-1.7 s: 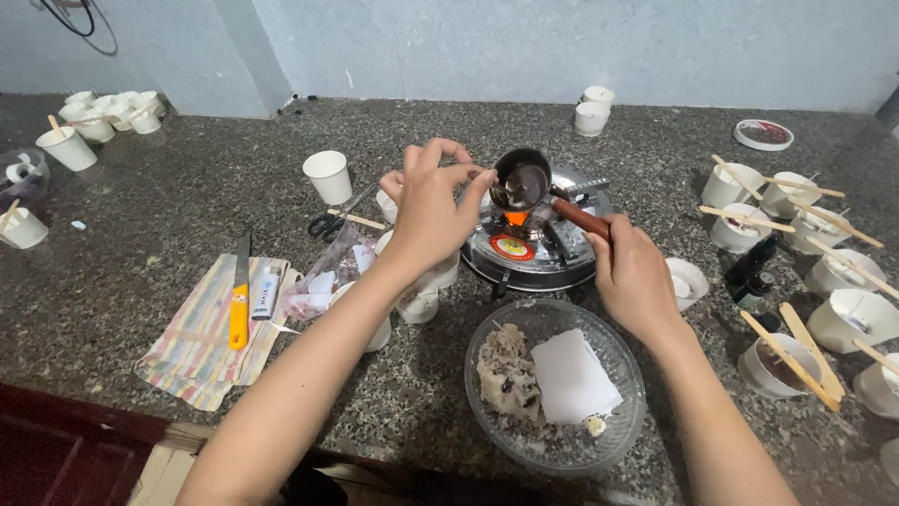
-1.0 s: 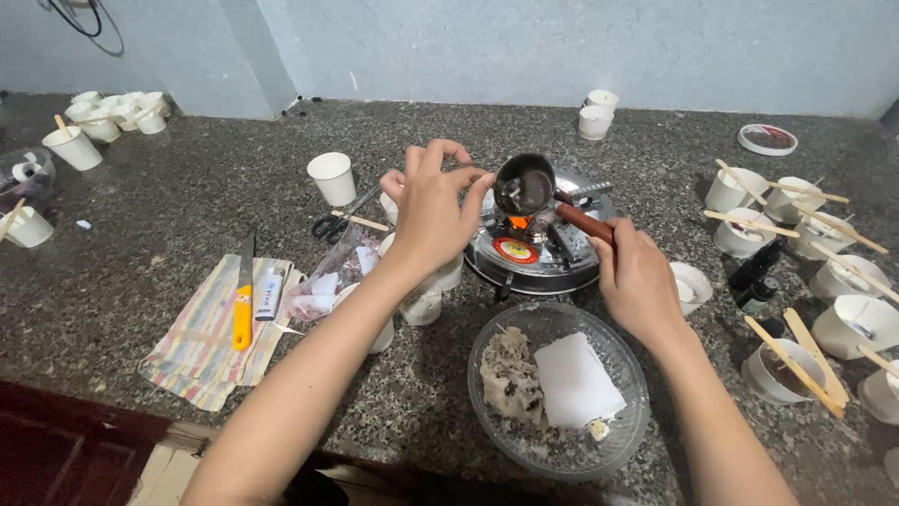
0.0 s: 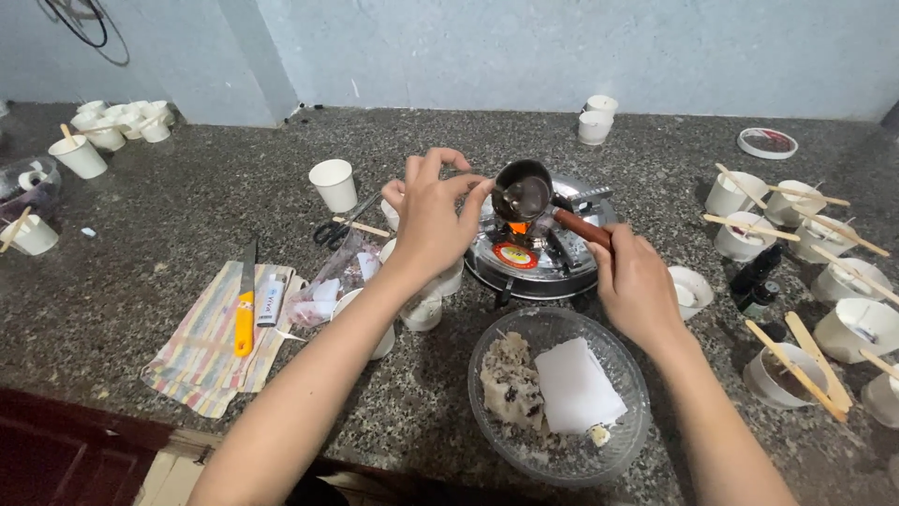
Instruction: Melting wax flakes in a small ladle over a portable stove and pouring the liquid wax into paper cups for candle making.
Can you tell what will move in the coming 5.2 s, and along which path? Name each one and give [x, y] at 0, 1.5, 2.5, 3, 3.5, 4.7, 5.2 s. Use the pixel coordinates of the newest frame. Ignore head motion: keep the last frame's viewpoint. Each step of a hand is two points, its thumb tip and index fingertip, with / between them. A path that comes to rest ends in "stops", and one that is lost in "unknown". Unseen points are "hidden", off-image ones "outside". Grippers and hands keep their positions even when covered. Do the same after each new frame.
small metal ladle with wooden handle: [539, 198] [540, 199] [538, 194] [537, 195] [548, 189] [564, 175] [566, 172]
small metal spoon: [503, 193] [502, 190] [502, 195] [508, 196] [533, 204] [546, 200] [546, 201]
yellow-handled knife: [246, 298] [246, 298] [246, 298] [246, 298] [246, 298] [205, 252] [397, 325]
left hand: [487, 184]/[482, 195] [483, 181]/[482, 188] [485, 181]/[481, 190] [498, 182]/[491, 188] [444, 198]/[416, 197] [169, 287]/[180, 278] [390, 318]/[397, 310]
right hand: [591, 247]/[599, 239] [590, 246]/[600, 240] [593, 244]/[591, 239] [595, 243]/[591, 238] [610, 233]/[599, 239] [625, 227]/[617, 231] [625, 224]/[619, 225]

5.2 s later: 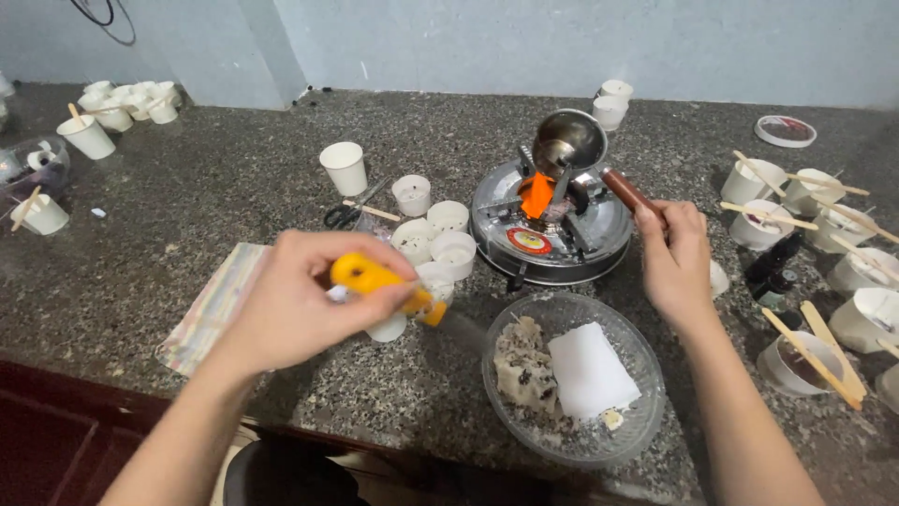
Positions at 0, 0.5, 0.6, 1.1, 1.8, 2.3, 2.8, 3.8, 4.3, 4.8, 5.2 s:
small metal ladle with wooden handle: [583, 155] [576, 156] [574, 157] [570, 160] [567, 160] [565, 163] [566, 162] [561, 164] [563, 166] stops
small metal spoon: [562, 184] [554, 186] [552, 188] [548, 192] stops
yellow-handled knife: [419, 302] [544, 286] [546, 286] [528, 297] [487, 288] [482, 330] [495, 333] [485, 291] [486, 312] [476, 274] [485, 317]
clear plastic bowl of wax chunks: [573, 378] [573, 378] [573, 378] [573, 378] [593, 362] [591, 364] [593, 357] [589, 358] [588, 356] [592, 358] [594, 362]
left hand: [411, 295]/[418, 288] [576, 272]/[558, 285] [586, 284]/[555, 293] [559, 295]/[544, 306] [473, 233]/[485, 255] [451, 305]/[476, 318] [508, 343]/[512, 333] [460, 238]/[477, 269] [486, 303]/[492, 311] [441, 219]/[462, 245] [467, 286]/[479, 312]
right hand: [644, 208]/[635, 210] [634, 213]/[635, 231] [634, 212]/[635, 233] [629, 213]/[628, 226] [624, 215]/[624, 232] [624, 216]/[626, 239] [625, 217]/[627, 238] [622, 218]/[625, 248] [620, 220]/[623, 239] [626, 217]/[632, 249] [628, 219]/[635, 248]

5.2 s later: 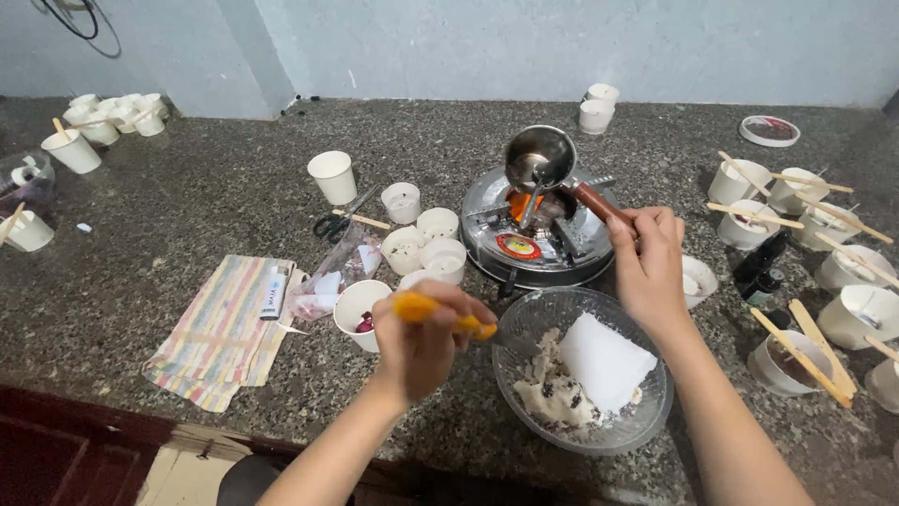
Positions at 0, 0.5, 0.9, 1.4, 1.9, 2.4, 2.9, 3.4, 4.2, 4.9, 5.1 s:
yellow-handled knife: [472, 327] [488, 339] [511, 333] [494, 302] [490, 332] [498, 330] [491, 323] [459, 311] [163, 276] [221, 307] [221, 307]
left hand: [454, 296]/[468, 322] [488, 340]/[502, 334] [536, 347]/[537, 343] [478, 256]/[492, 281] [522, 356]/[513, 334] [530, 349]/[523, 332] [497, 309]/[500, 324] [454, 286]/[465, 308] [79, 271]/[75, 273] [165, 296]/[145, 276] [389, 284]/[397, 261]
right hand: [615, 224]/[624, 252] [612, 222]/[619, 245] [611, 224]/[616, 243] [605, 226]/[611, 249] [607, 225]/[616, 250] [604, 226]/[607, 236] [602, 227]/[600, 240] [601, 228]/[600, 233] [609, 221]/[599, 228] [611, 222]/[603, 225] [607, 225]/[610, 245]

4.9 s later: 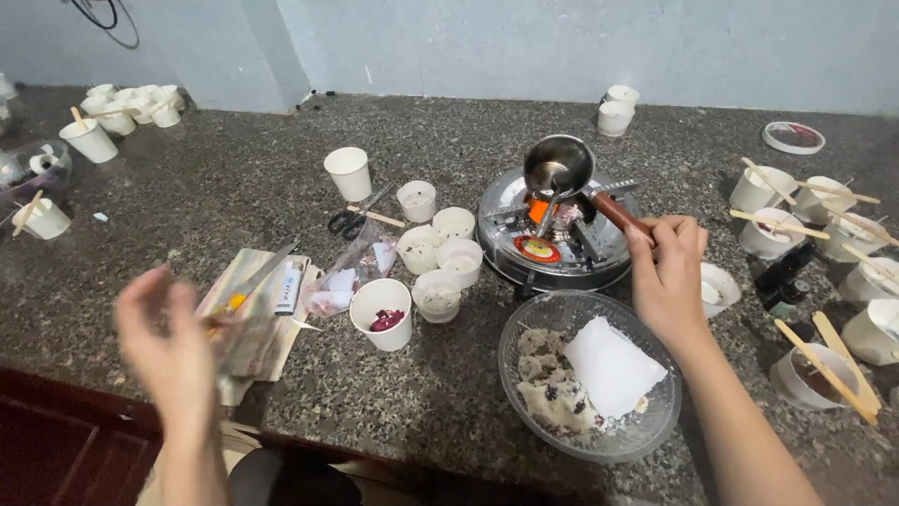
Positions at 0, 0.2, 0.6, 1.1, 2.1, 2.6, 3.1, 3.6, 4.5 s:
small metal spoon: [551, 209] [551, 209] [554, 185] [547, 167] [517, 162] [554, 166] [548, 175] [551, 181] [542, 185]
left hand: [184, 291]/[165, 270] [410, 286]/[417, 262] [554, 222]/[551, 201] [516, 171]/[536, 169] [476, 150]/[503, 150] [560, 141]/[564, 155] [552, 142]/[549, 162] [552, 162]/[553, 173] [541, 156]/[548, 169]
right hand: [635, 228]/[624, 230] [630, 231]/[631, 250] [628, 231]/[633, 244] [627, 231]/[629, 228] [627, 231]/[634, 235] [626, 234]/[632, 238] [626, 234]/[631, 236] stops

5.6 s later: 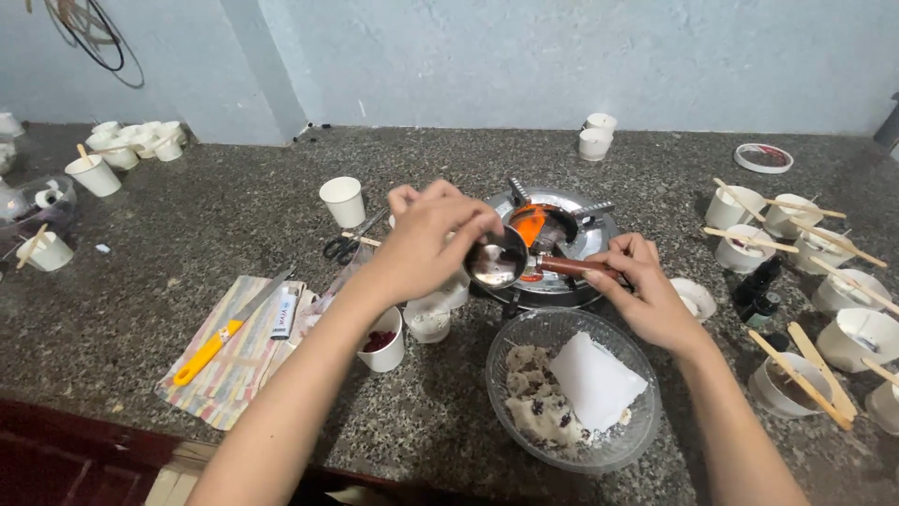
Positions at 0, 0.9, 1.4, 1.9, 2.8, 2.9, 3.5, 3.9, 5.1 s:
small metal spoon: [494, 250] [483, 264] [483, 265] [481, 265] [485, 252] [483, 260] [488, 255] [484, 263] [484, 266]
left hand: [490, 222]/[495, 234] [474, 243]/[483, 255] [467, 242]/[472, 254] [469, 238]/[476, 251] [468, 229]/[475, 242] [473, 235]/[478, 248] [469, 234]/[476, 248] [469, 238]/[476, 250] [466, 245]/[474, 259]

